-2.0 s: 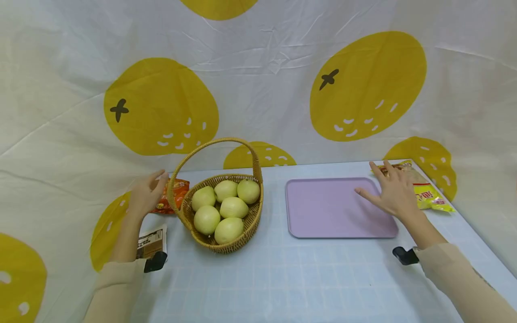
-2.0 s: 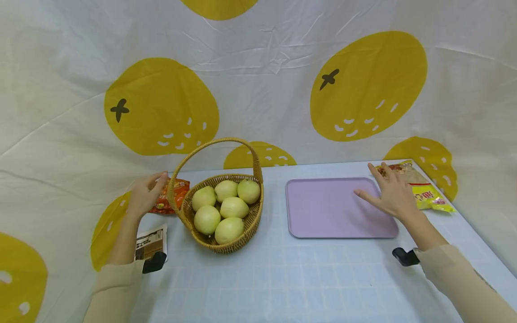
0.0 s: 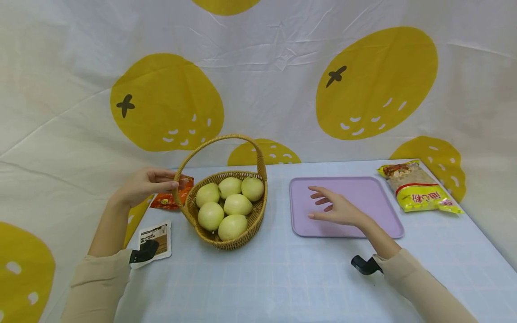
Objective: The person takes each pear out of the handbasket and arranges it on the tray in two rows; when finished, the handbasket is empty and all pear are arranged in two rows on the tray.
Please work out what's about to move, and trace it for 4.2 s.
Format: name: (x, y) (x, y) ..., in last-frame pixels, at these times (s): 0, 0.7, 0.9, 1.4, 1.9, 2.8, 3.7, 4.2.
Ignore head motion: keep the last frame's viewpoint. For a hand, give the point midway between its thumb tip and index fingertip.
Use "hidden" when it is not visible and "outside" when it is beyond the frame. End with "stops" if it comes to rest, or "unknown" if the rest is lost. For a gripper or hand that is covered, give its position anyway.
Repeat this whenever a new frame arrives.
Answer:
pale yellow pear: (233, 227) (233, 227) (233, 227) (233, 227) (230, 228) (232, 219) (290, 180) (310, 182)
right hand: (309, 203) (266, 196) (252, 199) (229, 219) (225, 229) (227, 219) (291, 177) (311, 178)

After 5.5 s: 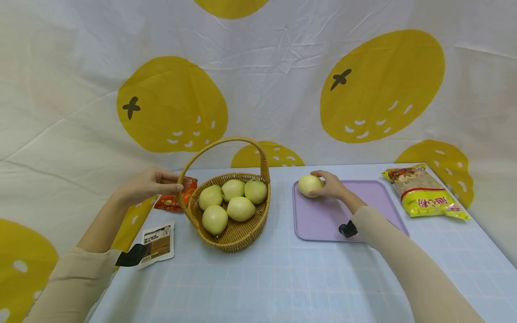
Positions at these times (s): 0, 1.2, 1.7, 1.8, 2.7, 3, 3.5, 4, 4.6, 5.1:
pale yellow pear: (255, 192) (255, 192) (255, 192) (255, 192) (252, 191) (250, 195) (250, 196) (253, 194) (268, 192) (301, 190)
right hand: (311, 184) (289, 179) (265, 189) (262, 191) (249, 191) (250, 193) (249, 196) (251, 193) (269, 190) (302, 188)

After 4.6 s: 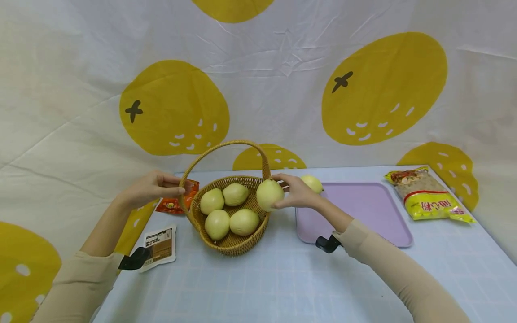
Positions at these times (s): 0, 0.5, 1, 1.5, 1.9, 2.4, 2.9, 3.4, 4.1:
pale yellow pear: (270, 195) (303, 193) (337, 181) (345, 181) (341, 186) (335, 186) stops
right hand: (270, 192) (304, 190) (339, 178) (347, 178) (342, 182) (336, 182) (335, 183) (337, 182) (305, 181)

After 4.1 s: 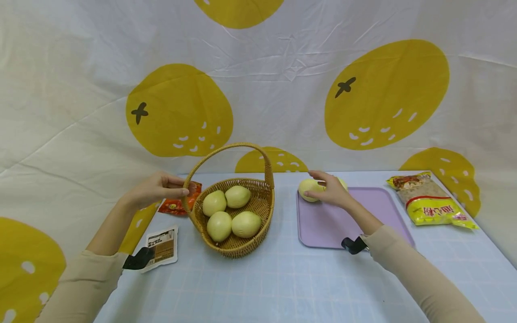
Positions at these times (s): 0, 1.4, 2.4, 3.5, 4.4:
pale yellow pear: (246, 224) (244, 224) (244, 215) (293, 197) (364, 182)
right hand: (307, 184) (242, 225) (243, 215) (294, 196) (368, 180)

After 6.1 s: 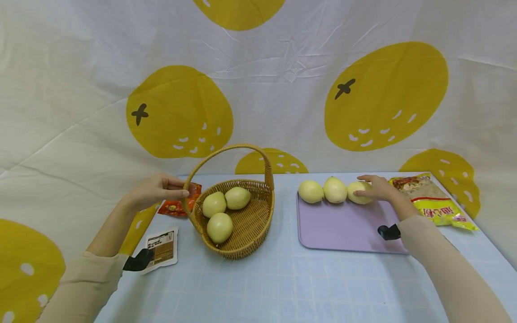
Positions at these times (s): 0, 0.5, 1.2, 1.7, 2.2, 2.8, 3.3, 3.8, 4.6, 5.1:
pale yellow pear: (220, 227) (220, 227) (220, 227) (220, 227) (219, 229) (224, 234) (230, 229) (252, 211) (312, 220) (311, 223)
right hand: (358, 187) (336, 179) (255, 207) (228, 234) (221, 235) (219, 235) (229, 230) (248, 211) (310, 216) (310, 219)

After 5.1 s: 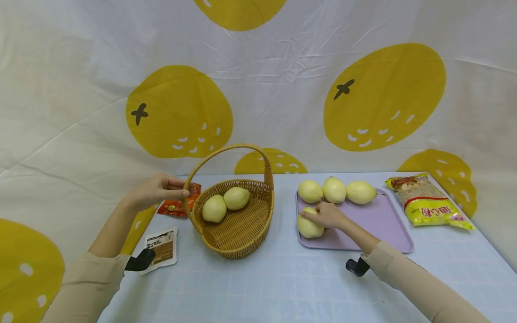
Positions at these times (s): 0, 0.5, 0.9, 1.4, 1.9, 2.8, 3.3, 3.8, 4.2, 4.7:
pale yellow pear: (236, 198) (236, 198) (236, 198) (236, 198) (236, 198) (234, 200) (236, 210) (240, 217) (256, 206) (301, 200)
right hand: (310, 218) (305, 218) (304, 215) (283, 200) (249, 198) (233, 200) (230, 206) (236, 212) (254, 202) (301, 196)

